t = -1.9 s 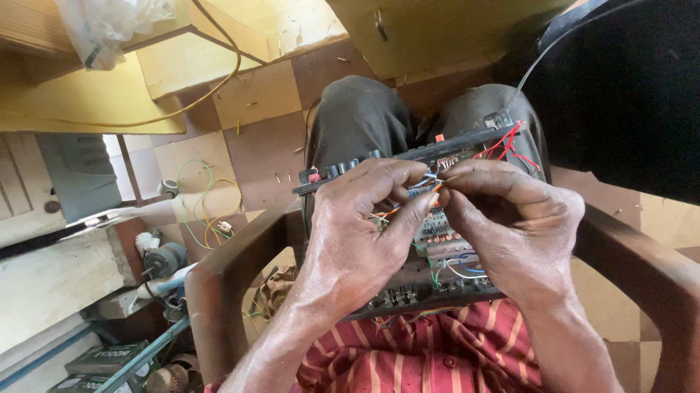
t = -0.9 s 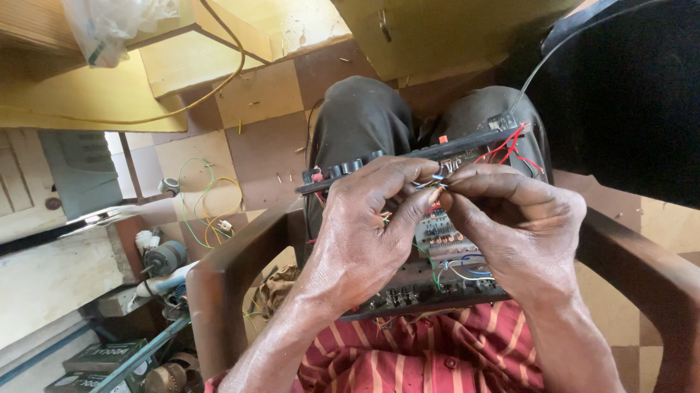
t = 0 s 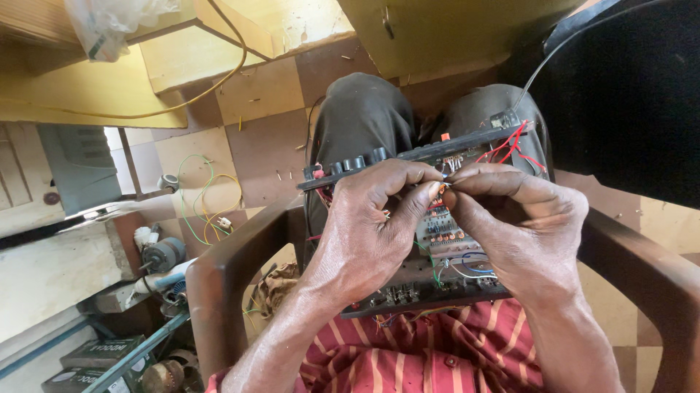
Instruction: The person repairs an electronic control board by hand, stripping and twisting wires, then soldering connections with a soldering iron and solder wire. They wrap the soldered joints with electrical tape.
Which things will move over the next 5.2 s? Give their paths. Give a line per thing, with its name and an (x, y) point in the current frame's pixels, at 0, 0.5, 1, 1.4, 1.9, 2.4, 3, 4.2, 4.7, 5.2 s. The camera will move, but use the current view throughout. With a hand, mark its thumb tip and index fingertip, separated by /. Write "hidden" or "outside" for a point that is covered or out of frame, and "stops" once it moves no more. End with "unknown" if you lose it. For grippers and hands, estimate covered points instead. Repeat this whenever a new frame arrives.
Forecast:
left hand: (433, 189)/(438, 178) (436, 188)/(438, 182) (437, 187)/(441, 179) (439, 196)/(445, 191) (439, 199)/(433, 194) (435, 193)/(438, 175) (438, 205)/(432, 177) (417, 213)/(447, 187) (422, 217)/(434, 193) (428, 183)/(427, 199)
right hand: (454, 200)/(457, 182) (455, 201)/(464, 182) (462, 199)/(469, 179) (467, 195)/(487, 184) (453, 198)/(488, 194) (454, 203)/(483, 196) (455, 201)/(498, 198) (456, 200)/(497, 194) (453, 202)/(496, 198) (458, 193)/(497, 190)

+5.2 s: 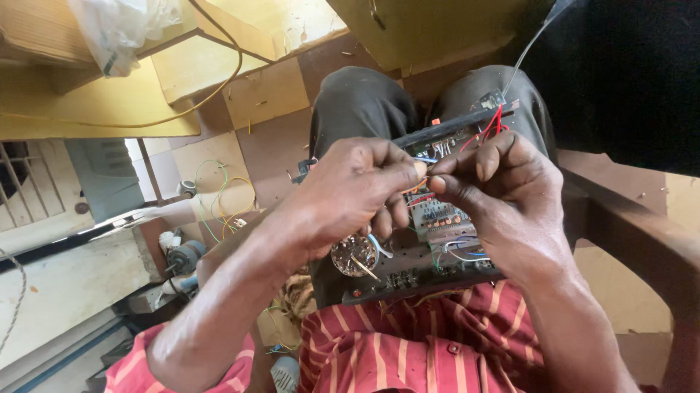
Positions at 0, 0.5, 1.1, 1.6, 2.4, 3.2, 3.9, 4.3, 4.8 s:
left hand: (414, 171)/(415, 187) (399, 205)/(420, 173) (405, 168)/(403, 180) (401, 208)/(420, 173) (394, 203)/(416, 165) (405, 180)/(404, 176) (423, 182)/(424, 193) (405, 189)/(419, 158) (411, 185)/(410, 188)

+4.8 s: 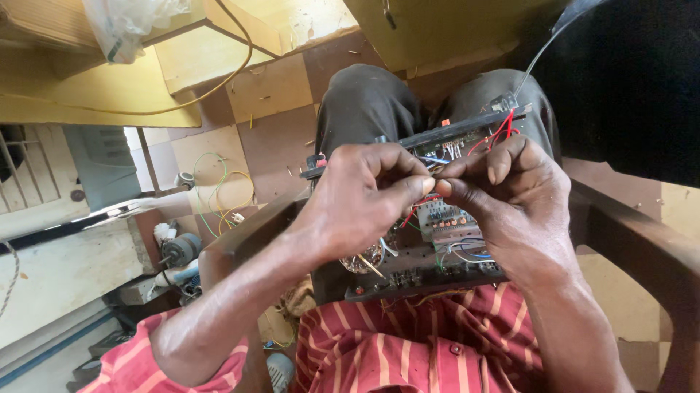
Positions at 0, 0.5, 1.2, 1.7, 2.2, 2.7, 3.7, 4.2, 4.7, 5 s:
small round flux tin: (361, 255) (361, 255) (361, 255) (361, 255) (350, 251) (368, 227) (422, 190) stops
left hand: (418, 186)/(416, 189) (416, 188)/(420, 165) (426, 183)/(422, 193) (381, 174)/(376, 162) (364, 280)/(341, 218) (379, 260)/(353, 197) (424, 219)/(410, 152) (431, 226)/(410, 150) outside unknown
right hand: (450, 181)/(493, 177) (449, 181)/(492, 176) (452, 182)/(494, 175) (450, 181)/(489, 166) (438, 190)/(472, 177) (446, 178)/(477, 168) (452, 177)/(481, 159) (457, 179)/(493, 162) (443, 172)/(470, 156) (435, 165)/(460, 148)

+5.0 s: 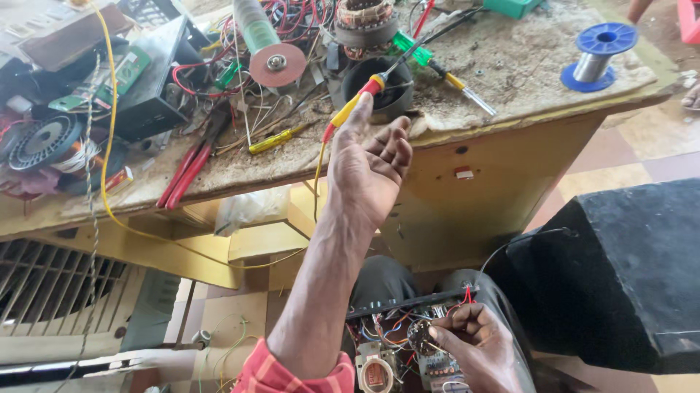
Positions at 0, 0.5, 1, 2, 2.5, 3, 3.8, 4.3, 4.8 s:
red and yellow soldering iron: (371, 88) (369, 91) (337, 254) (362, 358) (363, 357) (370, 358) (368, 359) (367, 358) (354, 357)
left hand: (361, 99)/(372, 102) (341, 96)/(356, 98) (315, 257)/(317, 249) (360, 373)/(347, 357) (361, 375)/(351, 357) (370, 375)/(357, 359) (369, 376)/(355, 359) (368, 374)/(354, 357) (350, 369)/(335, 354)
right hand: (437, 331)/(453, 320) (438, 331)/(454, 321) (441, 337)/(457, 326) (447, 338)/(466, 324) (448, 339)/(467, 324) unknown

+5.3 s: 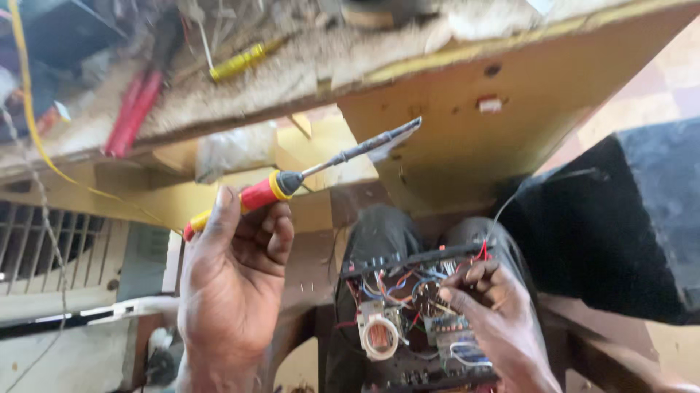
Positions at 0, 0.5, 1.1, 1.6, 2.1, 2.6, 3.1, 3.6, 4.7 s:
red and yellow soldering iron: (259, 194) outside outside hidden hidden hidden hidden hidden (341, 4)
small round flux tin: (431, 299) (431, 299) (431, 299) (431, 299) (433, 296) (384, 324) (379, 338) (364, 336) hidden
bunch of thin orange and white wires: hidden hidden hidden (440, 279) (435, 286) (430, 293) (426, 295) (423, 292) (423, 289)
left hand: (221, 196)/(247, 191) outside outside unknown
right hand: (449, 295)/(466, 284) (442, 288)/(462, 277) (445, 287)/(460, 279) (447, 283)/(469, 271) (449, 286)/(470, 269) (451, 285)/(474, 272) (447, 291)/(470, 276) (447, 301)/(460, 287) (518, 234)/(521, 213)

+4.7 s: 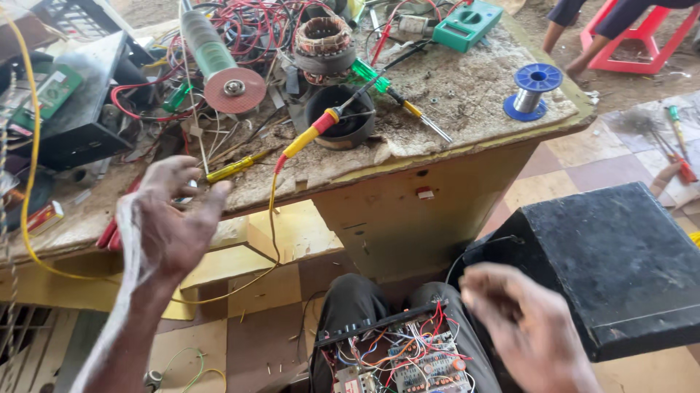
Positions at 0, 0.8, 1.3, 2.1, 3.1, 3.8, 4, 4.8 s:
red and yellow soldering iron: (324, 123) (324, 123) (320, 122) (282, 237) (315, 385) (307, 382) stops
piece of solder wire: hidden hidden (436, 114) (436, 158) (437, 387) (415, 391) stops
left hand: (224, 190)/(197, 165) (311, 154)/(319, 156) (295, 121)/(311, 123) (244, 231)/(277, 237) (285, 378)/(296, 382) (283, 371)/(290, 378) stops
right hand: (471, 298)/(472, 280) (458, 110)/(461, 101) (439, 116)/(447, 115) (455, 154)/(455, 156) outside/(457, 385) outside outside outside

